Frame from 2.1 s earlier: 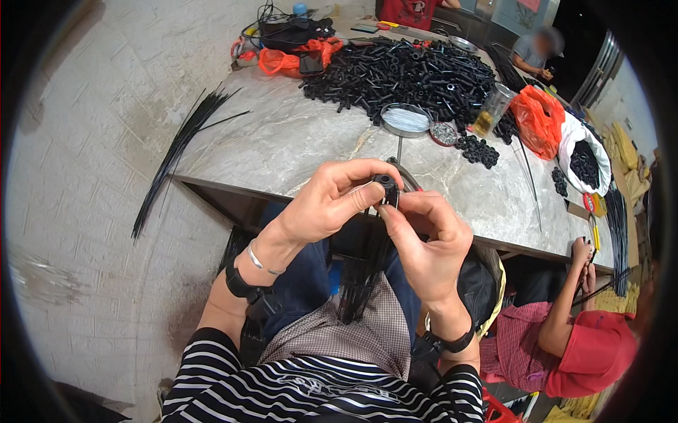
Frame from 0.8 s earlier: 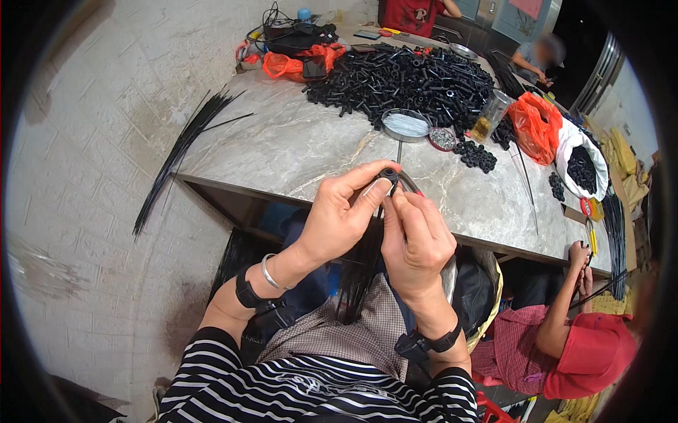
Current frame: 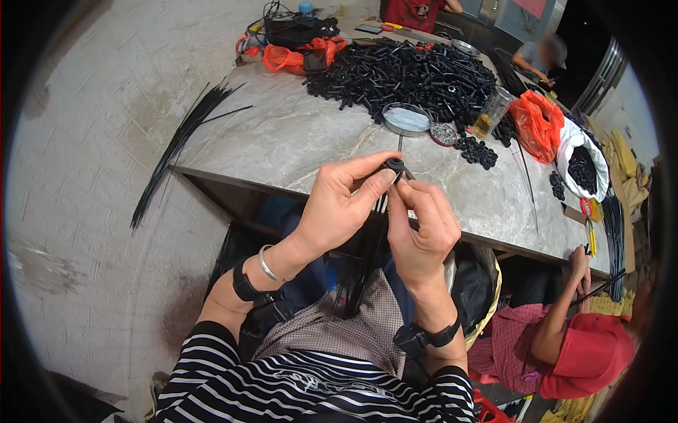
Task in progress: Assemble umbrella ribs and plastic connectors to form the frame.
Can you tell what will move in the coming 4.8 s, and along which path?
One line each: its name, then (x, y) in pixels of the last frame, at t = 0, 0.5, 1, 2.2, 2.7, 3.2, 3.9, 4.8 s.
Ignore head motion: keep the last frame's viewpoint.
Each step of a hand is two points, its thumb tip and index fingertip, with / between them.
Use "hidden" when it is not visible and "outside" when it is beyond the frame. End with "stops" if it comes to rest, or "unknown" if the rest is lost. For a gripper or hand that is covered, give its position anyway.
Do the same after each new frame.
umbrella rib assembly with black plastic hub: (370, 235) (376, 238) (376, 237) (375, 193) (411, 202) (374, 257) (347, 191) (364, 217)
red-handled pincer pliers: (411, 178) (411, 178) (411, 178) (411, 178) (411, 178) (411, 178) (395, 211) (390, 253)
left hand: (388, 175)/(398, 157) (402, 194)/(411, 161) (404, 181)/(415, 162) (395, 132)/(427, 115) (410, 211)/(430, 165) (373, 271)/(393, 236) (338, 177)/(365, 188) (359, 198)/(379, 212)
right hand: (393, 190)/(402, 188) (398, 210)/(406, 194) (397, 197)/(405, 195) (423, 193)/(431, 182) (424, 218)/(438, 203) (397, 258)/(384, 268) (412, 238)/(412, 219) (412, 271)/(423, 249)

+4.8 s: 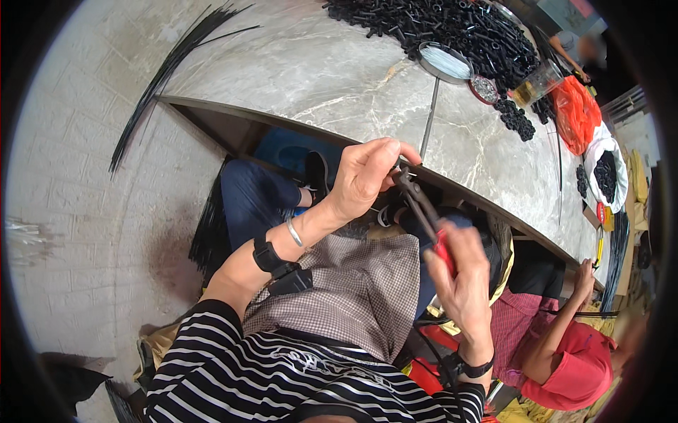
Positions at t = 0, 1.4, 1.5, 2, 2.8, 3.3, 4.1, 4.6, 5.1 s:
umbrella rib assembly with black plastic hub: (397, 167) (397, 178) (393, 180) (389, 172) (382, 153) (379, 151) (390, 164) (372, 214) (360, 255)
red-handled pincer pliers: (426, 220) (422, 237) (419, 243) (409, 225) (431, 226) (474, 155) stops
left hand: (395, 141)/(416, 163) (396, 152)/(413, 180) (391, 150)/(410, 184) (386, 145)/(407, 173) (383, 132)/(405, 135) (371, 138)/(391, 142) (387, 167)/(402, 167) (381, 195)/(396, 188) (370, 239)/(390, 220)
right hand: (441, 243)/(460, 220) (414, 280)/(423, 257) (417, 298)/(409, 272) (415, 265)/(420, 232) (440, 248)/(431, 252) (481, 157)/(489, 146) (502, 88)/(498, 90) (502, 171)/(491, 163) (437, 242)/(428, 229)

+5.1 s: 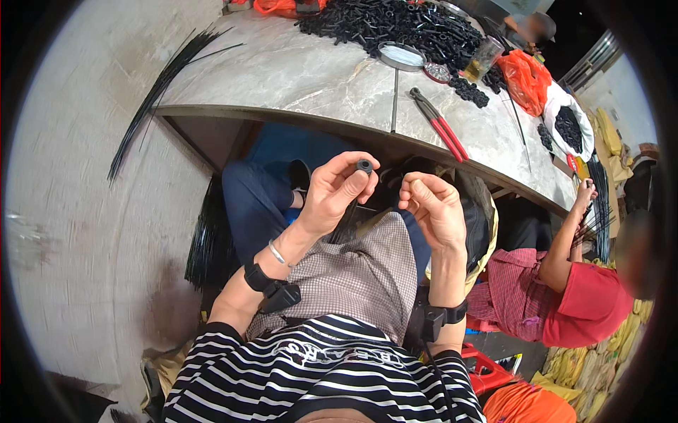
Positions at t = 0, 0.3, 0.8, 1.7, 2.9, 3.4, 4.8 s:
umbrella rib assembly with black plastic hub: (356, 196) (368, 186) (378, 173) (379, 152) (394, 156) (372, 163) (354, 165)
red-handled pincer pliers: (439, 123) (439, 123) (439, 123) (439, 123) (439, 123) (439, 123) (392, 191)
left hand: (362, 175)/(375, 164) (376, 173)/(387, 163) (380, 170)/(392, 159) (382, 154)/(389, 152) (389, 153)/(407, 148) (378, 147)/(391, 149) (354, 128)/(372, 158)
right hand: (418, 181)/(408, 174) (407, 183)/(401, 171) (395, 173)/(409, 151) (397, 157)/(404, 148) (405, 160)/(406, 142) (412, 153)/(424, 132) (413, 199)/(396, 216)

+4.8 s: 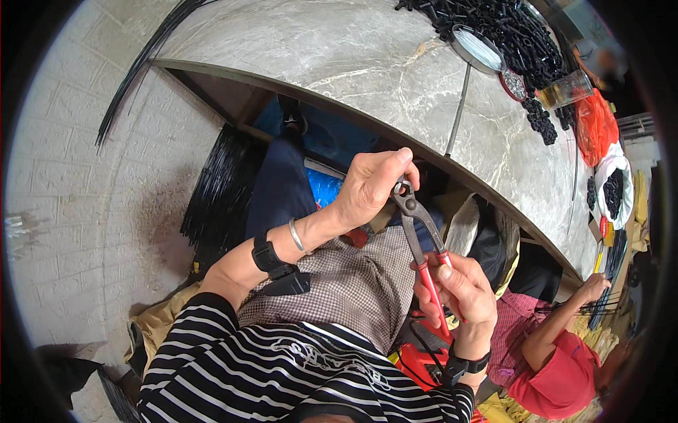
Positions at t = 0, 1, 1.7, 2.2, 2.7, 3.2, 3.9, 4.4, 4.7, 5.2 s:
umbrella rib assembly with black plastic hub: (388, 196) (389, 199) (396, 193) (382, 178) (448, 241) (334, 201) (208, 176) (236, 189) (222, 192) hidden
red-handled pincer pliers: (426, 252) (432, 251) (426, 238) (511, 164) stops
left hand: (402, 148)/(413, 188) (399, 145)/(413, 184) (401, 132)/(420, 175) (396, 100)/(421, 141) (490, 258)/(490, 206) (350, 179)/(351, 159) (215, 188)/(208, 188) (235, 205)/(226, 199) (219, 211)/(213, 203) (179, 101)/(168, 77)
right hand: (446, 266)/(418, 269) (446, 269)/(421, 260) (426, 259)/(414, 258) (505, 186)/(520, 170) (424, 228)/(432, 198) (380, 199)/(380, 162) (374, 239)/(372, 228) (424, 246)/(423, 238) (419, 237)/(420, 231) (400, 211)/(397, 198)

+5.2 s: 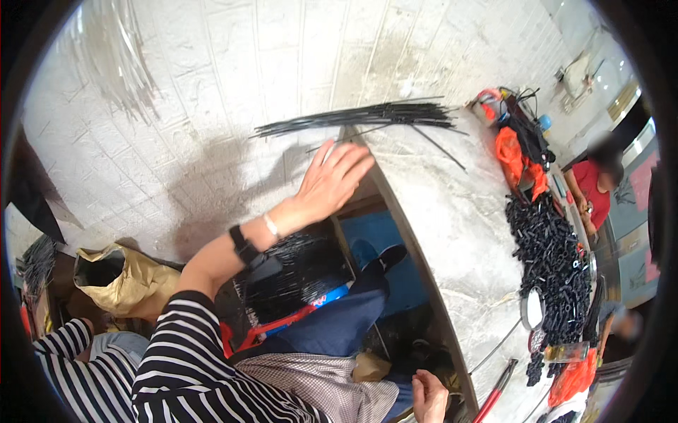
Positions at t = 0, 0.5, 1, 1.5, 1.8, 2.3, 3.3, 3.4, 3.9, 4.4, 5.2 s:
bunch of loose black umbrella ribs: hidden hidden (382, 161) (396, 182) (410, 212) (417, 214) (515, 211) (519, 226) (531, 303) (517, 353) (475, 384)
left hand: (353, 186)/(367, 164) (347, 126)/(353, 114) (377, 159)/(369, 133) (388, 194)/(375, 199) (406, 217)/(397, 225) (392, 198)/(386, 204) (458, 222)/(462, 213) (504, 239)/(501, 238) (528, 316)/(509, 317) (528, 355)/(519, 365) (433, 397)/(435, 386)
right hand: (420, 380)/(423, 371) (439, 377)/(441, 369) (450, 338)/(450, 326) (403, 247)/(395, 244) (399, 227)/(389, 231) (407, 229)/(399, 231) (490, 269)/(477, 267) (494, 278)/(480, 277) (496, 355)/(481, 346) (456, 395)/(450, 380) (405, 412)/(395, 405)

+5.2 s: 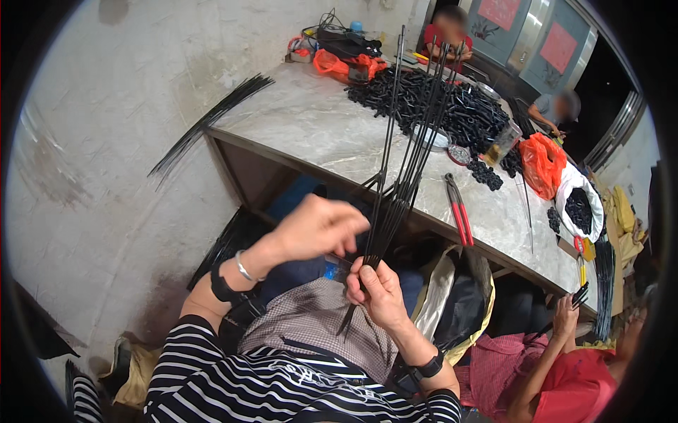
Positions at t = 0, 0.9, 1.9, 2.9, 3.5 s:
bunch of loose black umbrella ribs: (396, 201) (399, 176) (408, 189) (386, 178) (389, 176)
left hand: (362, 230)/(362, 225) (406, 188)/(415, 184) (404, 168)/(408, 165) (384, 167)/(384, 170) (361, 222)/(385, 152)
right hand: (366, 267)/(355, 268) (395, 242)/(384, 237) (405, 252)/(394, 256) (389, 252)/(378, 260) (391, 243)/(380, 254)

